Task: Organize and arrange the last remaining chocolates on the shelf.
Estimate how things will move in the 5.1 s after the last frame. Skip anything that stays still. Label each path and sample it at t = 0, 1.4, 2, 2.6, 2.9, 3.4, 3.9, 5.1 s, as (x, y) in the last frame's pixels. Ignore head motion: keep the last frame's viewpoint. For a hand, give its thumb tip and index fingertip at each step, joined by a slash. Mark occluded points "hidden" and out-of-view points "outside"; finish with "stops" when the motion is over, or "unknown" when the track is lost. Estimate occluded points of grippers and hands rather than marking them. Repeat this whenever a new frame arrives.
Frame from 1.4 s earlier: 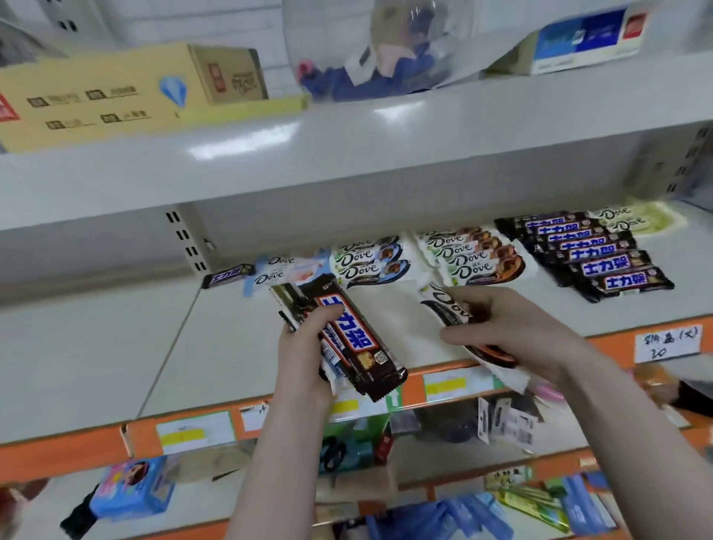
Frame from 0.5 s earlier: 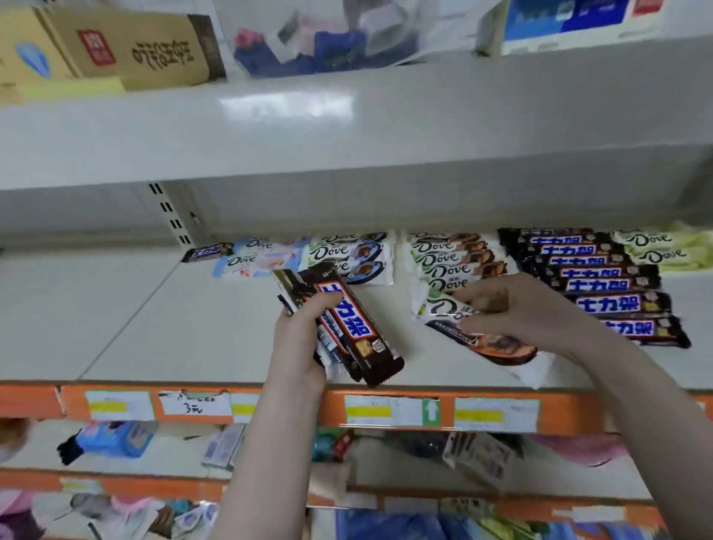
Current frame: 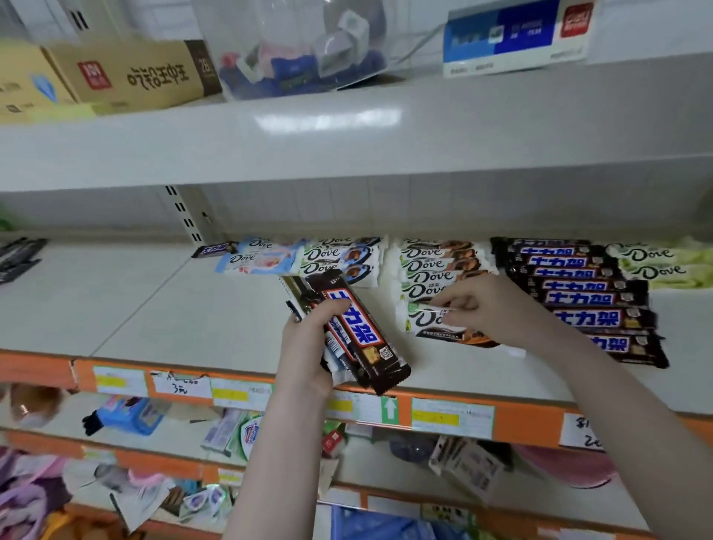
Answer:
white and brown Dove bar: (457, 326) (443, 306) (451, 303) stops
large Snickers bar: (361, 331) (362, 323) (378, 327) (537, 347) (607, 359) (599, 357) (596, 347) (611, 361)
large Snickers bar: hidden hidden (346, 338) (432, 358) (498, 366) (497, 364) (495, 364) (447, 376)
white and blue Dove bar: hidden hidden (314, 294) (389, 313) (447, 316) (447, 311) (443, 311) (389, 351)
left hand: (354, 305)/(346, 302) (358, 301)/(352, 293) (359, 299)/(356, 291) (439, 313)/(427, 307) (505, 318)/(489, 315) (510, 317)/(484, 311) (506, 318)/(484, 308) (413, 318)/(424, 325)
right hand: (440, 317)/(425, 299) (439, 301)/(432, 277) (398, 343)/(386, 328) (572, 347)/(556, 329) (644, 351)/(616, 333) (622, 363)/(603, 303) (619, 347)/(606, 301) (506, 371)/(488, 349)

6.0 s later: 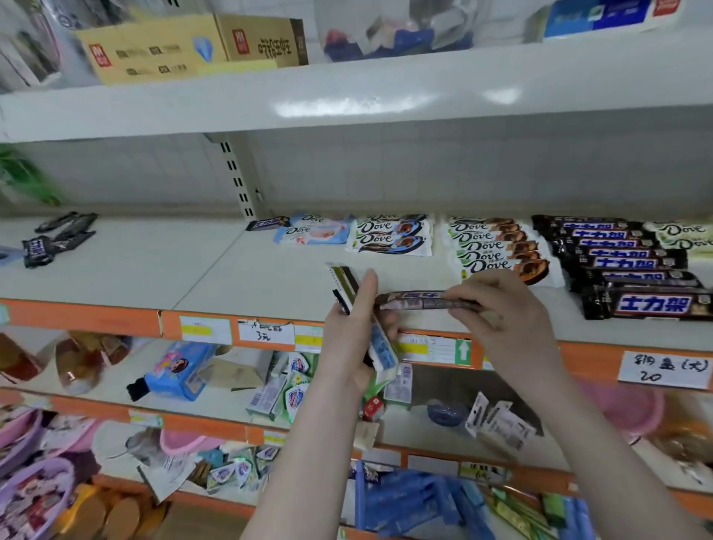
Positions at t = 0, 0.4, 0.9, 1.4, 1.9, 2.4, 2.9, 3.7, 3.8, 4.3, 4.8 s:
large Snickers bar: (428, 301) (460, 304) (560, 286) (610, 324) (654, 304) (636, 302) (639, 300) (637, 291) (637, 291) (637, 291) hidden
white and blue Dove bar: (363, 321) (396, 301) (475, 301) (529, 304) (538, 305) (535, 307) (542, 318) (377, 312) (349, 312) (332, 295) (365, 276)
small Snickers bar: hidden hidden hidden hidden hidden hidden hidden (358, 334) (323, 331) (299, 316) (311, 270)
left hand: (380, 275)/(385, 289) (436, 286)/(421, 274) (528, 284)/(507, 277) (587, 311)/(571, 291) (585, 281)/(577, 281) (579, 284)/(571, 278) (538, 262)/(568, 281) (350, 268)/(368, 278) (324, 274)/(333, 281) (325, 266)/(325, 274) (347, 279)/(349, 270)
right hand: (452, 310)/(442, 298) (471, 320)/(463, 276) (552, 299)/(554, 283) (663, 325)/(674, 291) (710, 312)/outside (686, 309)/(684, 293) (687, 314)/(688, 305) (414, 329)/(403, 327) (387, 317)/(375, 307) (342, 304)/(341, 294) (389, 251)/(407, 201)

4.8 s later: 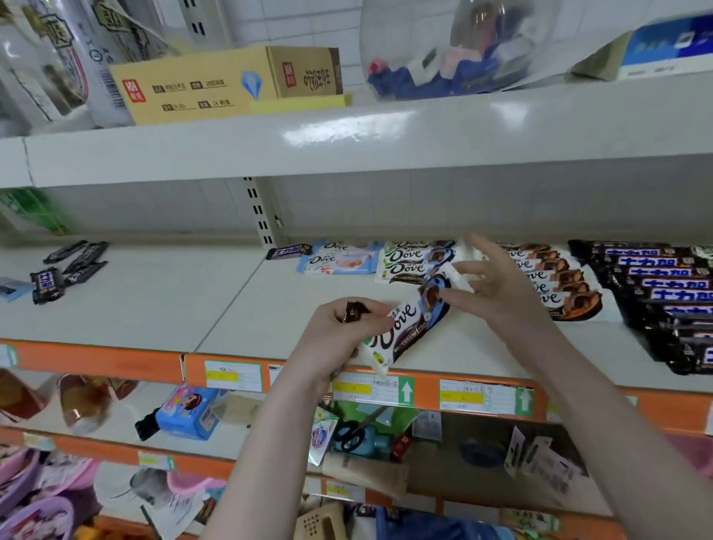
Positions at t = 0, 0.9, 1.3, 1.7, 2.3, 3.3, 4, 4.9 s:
white and blue Dove bar: (412, 317) (416, 288) (416, 278) (419, 277) stops
small Snickers bar: (354, 313) (323, 332) (316, 330) (319, 322) (284, 305) (210, 289) (220, 281) (272, 255)
left hand: (394, 323)/(397, 313) (335, 304)/(345, 291) (326, 299)/(337, 291) (310, 285)/(333, 281) (265, 272)/(299, 279) (229, 286)/(228, 274) (239, 290)/(237, 287) (237, 301)/(228, 296)
right hand: (439, 291)/(456, 236) (431, 281)/(432, 276) (435, 273)/(434, 269) (447, 271)/(440, 267) (304, 320)/(300, 307) (251, 301)/(247, 295) (255, 285)/(256, 277) (290, 248)/(294, 249)

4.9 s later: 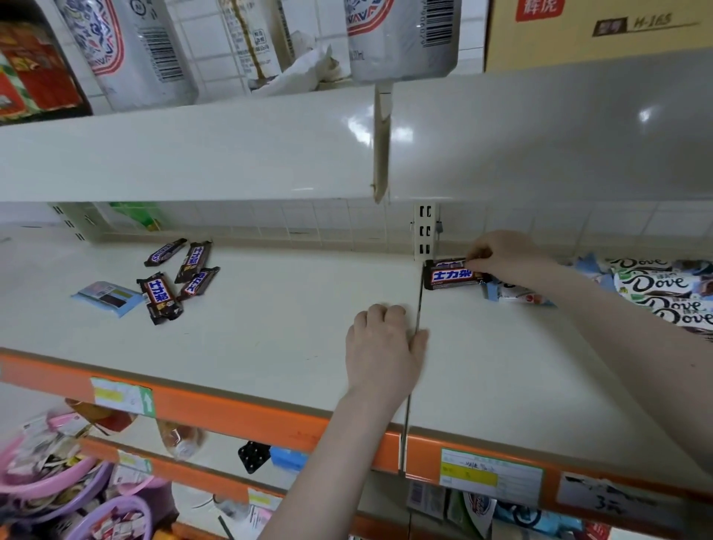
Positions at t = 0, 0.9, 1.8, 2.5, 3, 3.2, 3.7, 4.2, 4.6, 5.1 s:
light blue Dove packet: (109, 296) (109, 296) (109, 296) (116, 299) (103, 301) (100, 306) (130, 311) (133, 316) (109, 288) (161, 240)
large Snickers bar: (160, 297) (160, 297) (160, 297) (153, 295) (167, 296) (165, 298) (155, 308) (155, 314) (125, 283) (167, 271)
small Snickers bar: (198, 282) (198, 282) (198, 282) (197, 281) (198, 277) (193, 277) (183, 285) (190, 287) (202, 255) (209, 274)
left hand: (422, 339)/(400, 329) (415, 325)/(393, 302) (185, 334)/(164, 318) (127, 314)/(135, 278) (125, 295)/(104, 295) (119, 284)/(95, 292) (136, 286)/(141, 289) (152, 303)/(150, 299) (116, 270)/(112, 267) (167, 247)/(157, 250)
right hand: (466, 263)/(465, 263) (451, 270)/(461, 263) (238, 318)/(258, 294) (137, 303)/(186, 284) (153, 308)/(189, 283) (152, 309)/(186, 286) (150, 271)/(159, 293) (168, 291)/(162, 294) (174, 248)/(182, 261) (175, 266)/(189, 264)

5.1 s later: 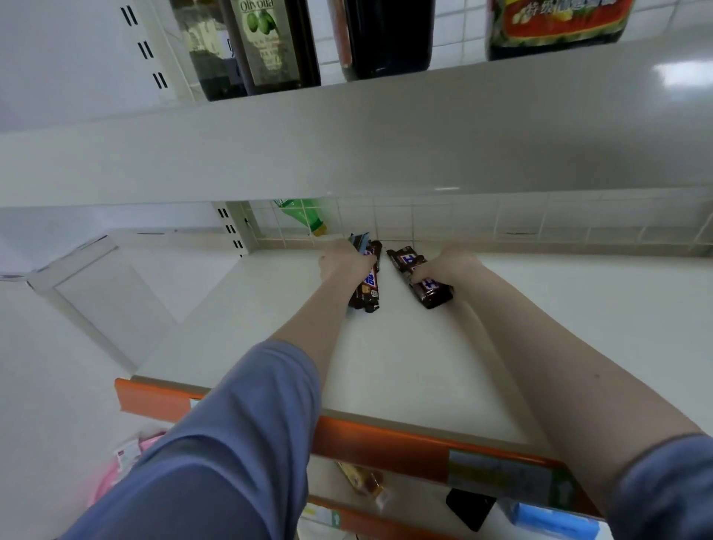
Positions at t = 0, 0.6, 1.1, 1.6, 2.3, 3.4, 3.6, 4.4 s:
light blue Dove packet: (359, 247) (389, 257) (580, 345) outside outside outside outside outside
large Snickers bar: (368, 284) (387, 300) (611, 360) outside outside outside outside outside
large Snickers bar: (410, 267) (469, 298) (659, 316) outside outside outside outside outside
small Snickers bar: (431, 288) (507, 327) outside outside outside outside outside outside
small Snickers bar: (374, 251) (405, 260) hidden hidden hidden hidden hidden hidden
left hand: (373, 256)/(355, 259) (410, 286)/(391, 271) (618, 320)/(590, 306) outside outside outside outside outside
right hand: (409, 280)/(427, 276) (491, 320)/(487, 311) outside outside outside outside outside outside

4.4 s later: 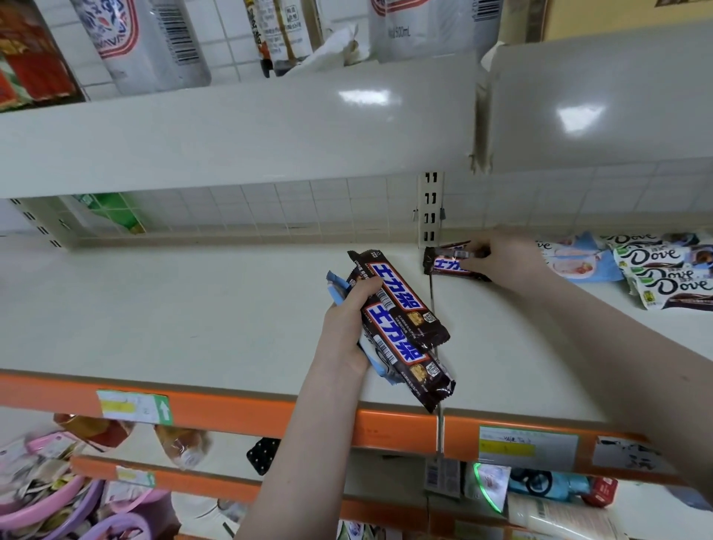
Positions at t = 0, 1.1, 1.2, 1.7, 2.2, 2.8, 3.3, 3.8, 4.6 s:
right hand: (463, 262)/(470, 259) (462, 246)/(453, 236) (463, 246)/(454, 235) (458, 238)/(455, 228) (458, 245)/(462, 242) (454, 286)/(457, 267) (456, 253)/(470, 260) (451, 273)/(455, 251) (454, 270)/(447, 246)

